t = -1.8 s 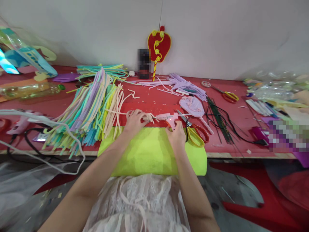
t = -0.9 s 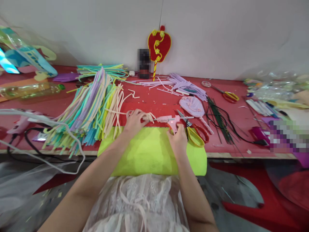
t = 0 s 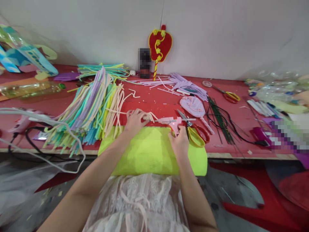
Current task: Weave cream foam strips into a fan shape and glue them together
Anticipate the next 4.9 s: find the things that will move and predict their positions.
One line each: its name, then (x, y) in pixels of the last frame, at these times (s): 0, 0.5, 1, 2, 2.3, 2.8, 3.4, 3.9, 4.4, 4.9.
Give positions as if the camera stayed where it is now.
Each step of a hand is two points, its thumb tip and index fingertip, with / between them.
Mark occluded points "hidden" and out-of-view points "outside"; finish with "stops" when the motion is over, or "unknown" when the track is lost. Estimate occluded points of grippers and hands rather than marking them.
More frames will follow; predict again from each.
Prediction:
small pink hot glue gun: (174, 122) (175, 123) (175, 123) (171, 105) stops
right hand: (172, 132)/(176, 127) (172, 133)/(177, 129) (173, 133)/(178, 129) (167, 108)/(174, 108) (167, 108)/(175, 108) (169, 108)/(175, 108) (159, 120)/(157, 118) (158, 122)/(154, 119) stops

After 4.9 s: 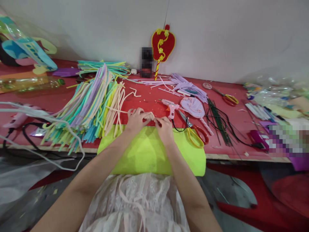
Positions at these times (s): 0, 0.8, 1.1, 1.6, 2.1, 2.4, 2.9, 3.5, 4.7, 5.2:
left hand: (149, 119)/(150, 113) (149, 119)/(150, 113) (149, 119)/(150, 112) (150, 119)/(150, 112) (149, 119)/(148, 110) (149, 119)/(148, 109) (149, 119)/(148, 109) (149, 119)/(147, 110) (149, 118)/(148, 109) (149, 119)/(148, 104)

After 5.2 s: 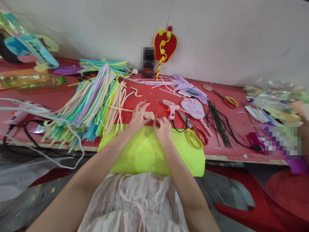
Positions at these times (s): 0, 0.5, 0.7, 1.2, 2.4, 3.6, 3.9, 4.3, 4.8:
left hand: (149, 119)/(150, 104) (149, 119)/(150, 105) (149, 119)/(150, 105) (149, 119)/(150, 107) (150, 119)/(150, 110) (149, 119)/(150, 110) (149, 119)/(150, 110) (148, 117)/(149, 111) (147, 118)/(146, 110)
right hand: (156, 123)/(155, 120) (156, 122)/(155, 120) (156, 122)/(155, 120) (156, 123)/(155, 120) (156, 122)/(155, 120) (156, 121)/(155, 120) (161, 120)/(158, 115) (164, 122)/(159, 115) (165, 120)/(162, 116)

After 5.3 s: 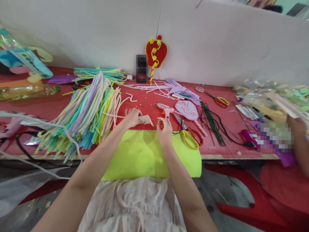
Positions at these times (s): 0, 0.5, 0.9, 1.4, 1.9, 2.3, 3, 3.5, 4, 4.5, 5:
woven cream strip piece: (144, 119) (148, 102) (146, 108) (145, 111) (146, 112) (147, 114) (146, 111) (144, 111) (144, 110) (143, 110) (141, 109)
left hand: (143, 122)/(141, 117) (146, 109)/(145, 100) (147, 114)/(145, 108) (145, 113)/(145, 113) (146, 113)/(145, 113) (147, 116)/(147, 116) (147, 114)/(145, 113) (144, 112)/(143, 112) (141, 107)/(144, 110) (144, 111)/(143, 112) (141, 109)/(141, 111)
right hand: (160, 123)/(157, 119) (166, 120)/(165, 116) (155, 113)/(153, 114) (148, 113)/(149, 114) (150, 113)/(150, 114) (157, 111)/(155, 111) (150, 113)/(151, 114) (161, 113)/(160, 111) (166, 114)/(170, 116) (164, 114)/(169, 115) (172, 113)/(173, 111)

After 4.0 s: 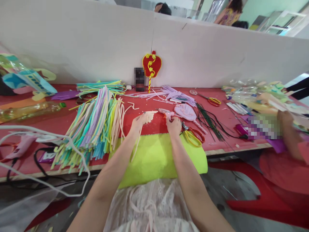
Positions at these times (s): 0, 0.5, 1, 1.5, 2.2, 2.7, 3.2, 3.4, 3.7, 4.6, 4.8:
right hand: (168, 118)/(172, 119) (167, 118)/(170, 118) (174, 116)/(174, 115) (163, 117)/(171, 113) stops

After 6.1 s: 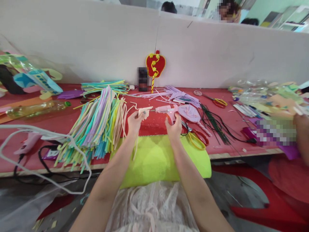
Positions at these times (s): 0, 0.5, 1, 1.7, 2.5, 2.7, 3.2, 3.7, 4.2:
small pink hot glue gun: (169, 111) (175, 113) stops
woven cream strip piece: (143, 113) (148, 114) (153, 117) stops
left hand: (144, 113)/(144, 114) (148, 115)/(148, 114) (153, 117)/(152, 117) stops
right hand: (167, 119)/(173, 114) (174, 119)/(180, 117) (168, 116)/(166, 116) (165, 118)/(165, 118) (163, 119)/(163, 119) stops

